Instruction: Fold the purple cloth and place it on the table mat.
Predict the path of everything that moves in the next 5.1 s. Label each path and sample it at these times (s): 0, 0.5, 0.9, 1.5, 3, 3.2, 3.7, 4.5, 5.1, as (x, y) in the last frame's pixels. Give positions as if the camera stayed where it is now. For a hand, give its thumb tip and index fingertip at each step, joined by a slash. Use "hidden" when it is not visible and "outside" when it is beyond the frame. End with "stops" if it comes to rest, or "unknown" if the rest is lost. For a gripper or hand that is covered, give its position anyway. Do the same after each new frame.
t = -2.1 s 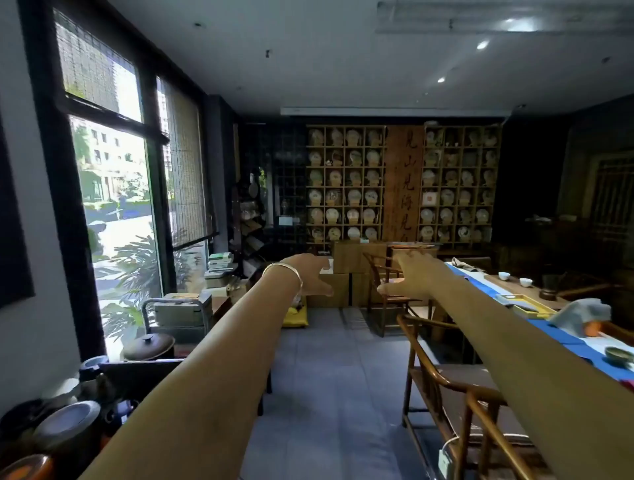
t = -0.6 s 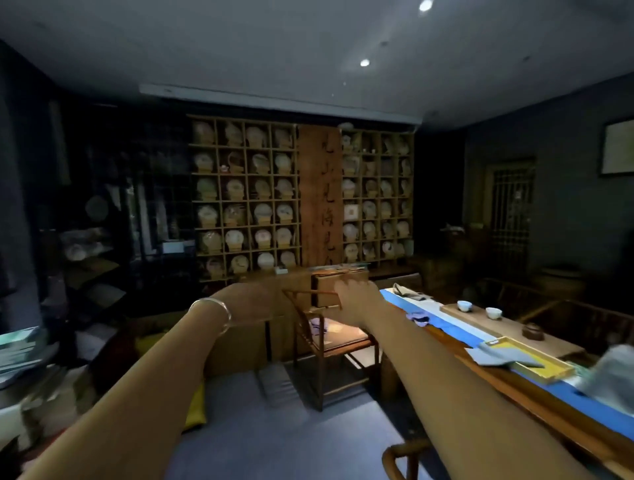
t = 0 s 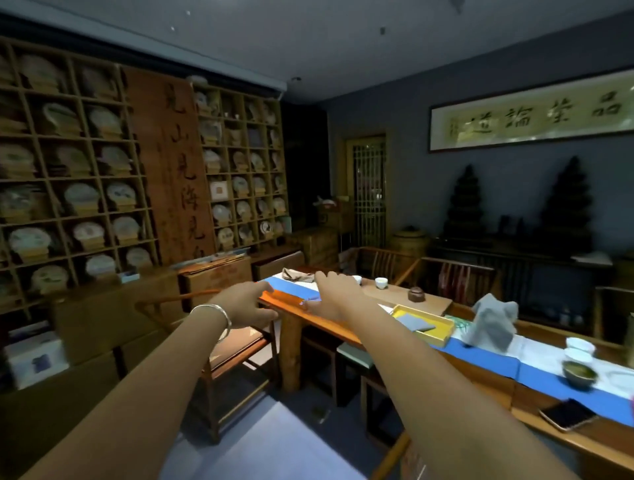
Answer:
purple cloth: (315, 304) (315, 304) (315, 304) (315, 304) (317, 302) (318, 299) (319, 286) (330, 268) (338, 257)
left hand: (278, 314)/(274, 294) (287, 254)/(286, 242) (286, 252)/(287, 243) (299, 238)/(301, 232) (317, 302)/(317, 302) (318, 294)/(318, 296) (320, 271)/(320, 273) (332, 252)/(332, 253) (333, 248)/(331, 248)
right hand: (305, 302)/(318, 277) (302, 257)/(313, 246) (306, 254)/(315, 247) (315, 243)/(324, 237) (324, 299)/(326, 299) (324, 298)/(326, 298) (329, 289)/(330, 289) (341, 276)/(341, 277) (355, 259)/(352, 258)

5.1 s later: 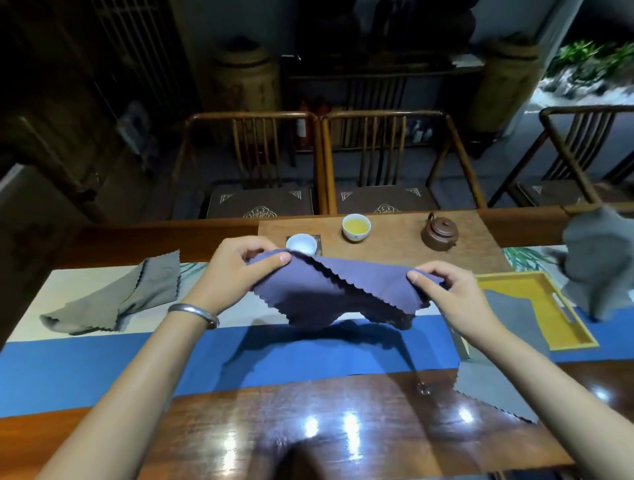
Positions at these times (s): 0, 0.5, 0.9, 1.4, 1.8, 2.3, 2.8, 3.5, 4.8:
purple cloth: (339, 290) (347, 395) (347, 403) (348, 408) (352, 405) (354, 400) (354, 399) (353, 395) (356, 405)
left hand: (287, 255)/(287, 263) (303, 393)/(294, 399) (308, 372)/(310, 371) (312, 388)/(306, 377) (302, 363)/(300, 365) (296, 350)/(296, 354) (293, 350)/(293, 346) (289, 420)/(288, 430) (300, 423)/(303, 409)
right hand: (411, 273)/(409, 282) (397, 401)/(410, 419) (389, 405)/(393, 397) (388, 435)/(390, 428) (410, 376)/(410, 380) (406, 353)/(405, 354) (405, 353)/(409, 349) (403, 435)/(407, 440) (409, 402)/(403, 393)

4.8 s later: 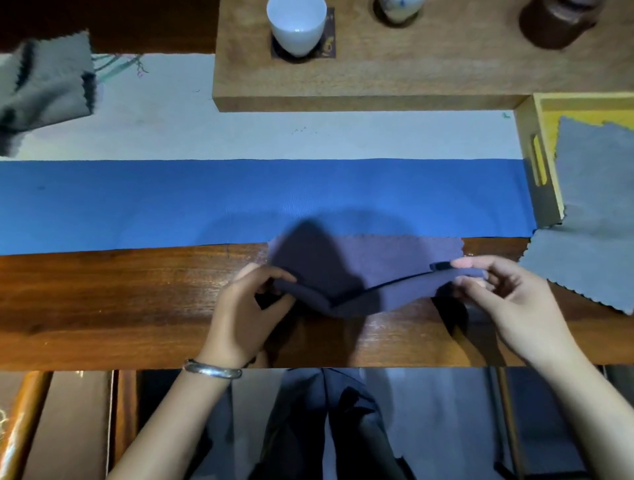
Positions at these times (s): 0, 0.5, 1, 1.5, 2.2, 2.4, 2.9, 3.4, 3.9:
purple cloth: (367, 275) (370, 260) (366, 260) (368, 260) (468, 261) (454, 261) (429, 264) (490, 222) (483, 124)
left hand: (286, 296)/(291, 278) (285, 237)/(276, 251) (273, 242)/(260, 254) (298, 262)/(283, 249) (488, 282)/(480, 235) (445, 276)/(444, 238) (419, 263)/(388, 240) (483, 217)/(468, 183) (455, 113)/(438, 109)
right hand: (458, 280)/(451, 267) (456, 236)/(468, 260) (470, 244)/(477, 238) (426, 277)/(428, 270) (502, 247)/(464, 267) (467, 264)/(471, 265) (463, 268)/(474, 264) (506, 238)/(485, 241) (515, 118)/(532, 113)

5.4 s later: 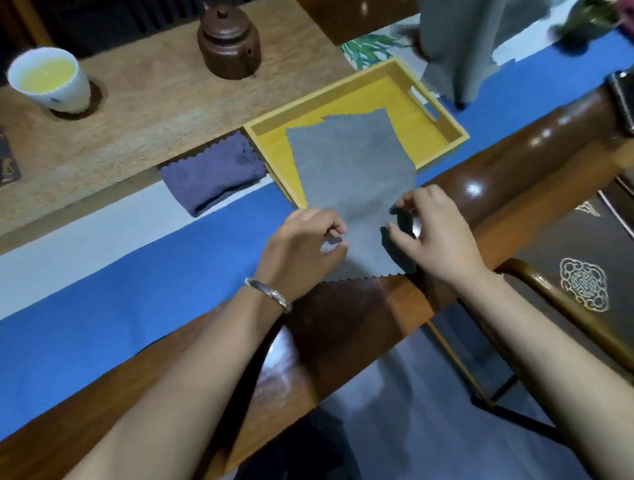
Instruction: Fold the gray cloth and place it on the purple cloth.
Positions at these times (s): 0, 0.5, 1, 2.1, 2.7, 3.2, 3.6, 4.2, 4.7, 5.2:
gray cloth: (352, 193) (353, 192) (361, 192) outside outside (101, 405) (115, 369) (112, 370) (85, 387) (97, 416)
left hand: (345, 244)/(341, 235) (351, 269)/(351, 268) (351, 251)/(345, 251) unknown
right hand: (390, 223)/(400, 210) (405, 271)/(402, 264) (415, 268)/(421, 263) outside (127, 299)/(92, 335) (226, 350)/(225, 362) (188, 283)/(197, 289) (182, 279)/(200, 283) (201, 367)/(205, 341) (226, 388)/(228, 381)

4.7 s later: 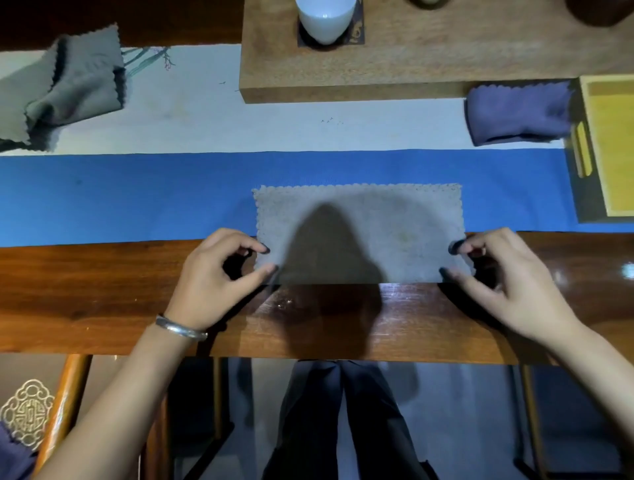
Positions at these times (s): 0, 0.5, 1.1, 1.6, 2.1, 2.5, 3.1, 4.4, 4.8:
gray cloth: (361, 235) (363, 260) (364, 255) (359, 248) (358, 248) (359, 246) (363, 249) (423, 229) (427, 238)
left hand: (272, 268)/(265, 251) (265, 300)/(263, 297) (267, 235)/(260, 247) (262, 230)/(255, 241) (264, 249)/(240, 251) (280, 254)/(273, 255) (288, 249)/(251, 247) (458, 258)/(446, 241) (432, 254)/(426, 236)
right hand: (450, 273)/(461, 255) (477, 302)/(470, 297) (471, 242)/(470, 243) (454, 222)/(460, 228) (469, 234)/(479, 225) (375, 259)/(372, 238) (384, 265)/(376, 242) (462, 246)/(460, 228) (450, 238)/(462, 227)

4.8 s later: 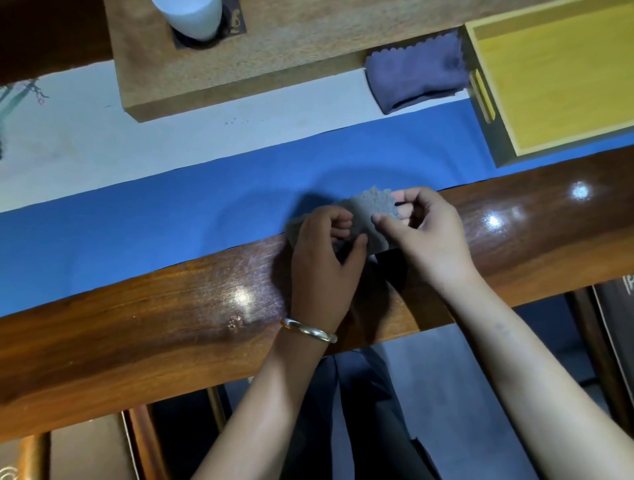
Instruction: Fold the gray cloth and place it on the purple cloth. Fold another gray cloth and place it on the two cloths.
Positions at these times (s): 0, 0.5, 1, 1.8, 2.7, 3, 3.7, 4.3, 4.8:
gray cloth: (355, 220) (358, 228) (396, 142) (418, 72) (424, 64) (424, 64) hidden hidden hidden
left hand: (360, 235)/(348, 219) (336, 227)/(310, 229) (364, 130)/(378, 127) (386, 64)/(367, 70) (228, 175)/(212, 155) (69, 201)/(46, 181) outside outside outside
right hand: (375, 215)/(385, 200) (393, 214)/(425, 211) (436, 144)/(425, 166) (455, 54)/(490, 50) (371, 113)/(387, 86) (203, 128)/(215, 92) outside outside outside

